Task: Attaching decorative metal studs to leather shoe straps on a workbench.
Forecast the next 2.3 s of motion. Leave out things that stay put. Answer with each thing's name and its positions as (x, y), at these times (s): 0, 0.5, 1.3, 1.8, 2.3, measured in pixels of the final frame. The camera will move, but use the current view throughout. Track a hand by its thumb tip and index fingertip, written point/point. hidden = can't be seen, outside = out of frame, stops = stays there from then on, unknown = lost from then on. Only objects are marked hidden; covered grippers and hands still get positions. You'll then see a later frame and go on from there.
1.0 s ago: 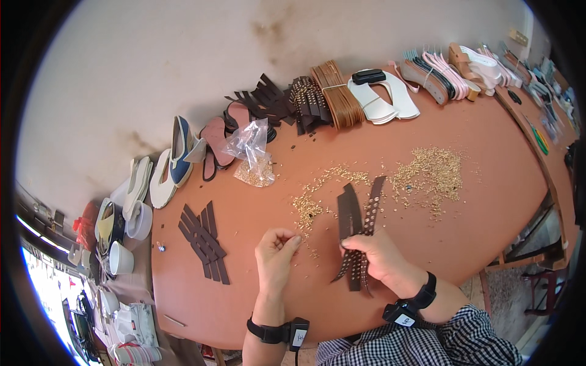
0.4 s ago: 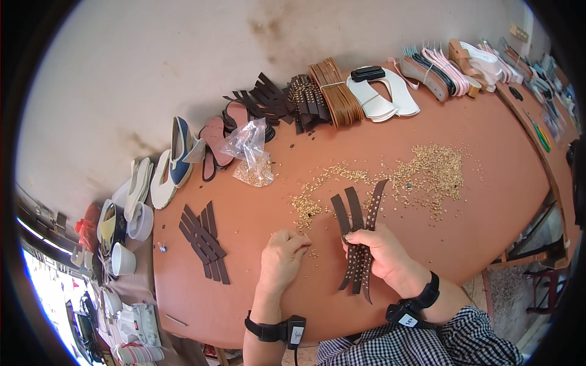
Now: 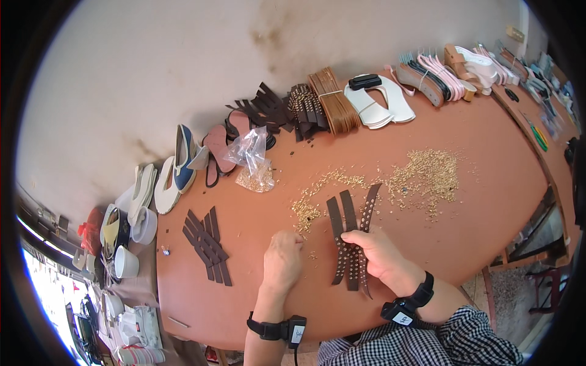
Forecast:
dark brown studded leather strap piece: (352, 240) (344, 245) (335, 250) stops
left hand: (298, 243)/(298, 241) (305, 245)/(304, 242) (324, 258)/(317, 253) (323, 257)/(316, 253) (320, 253)/(302, 240)
right hand: (345, 234)/(340, 230) (334, 241)/(330, 238) (327, 256)/(318, 247) (327, 256)/(320, 250) (328, 258)/(321, 252)

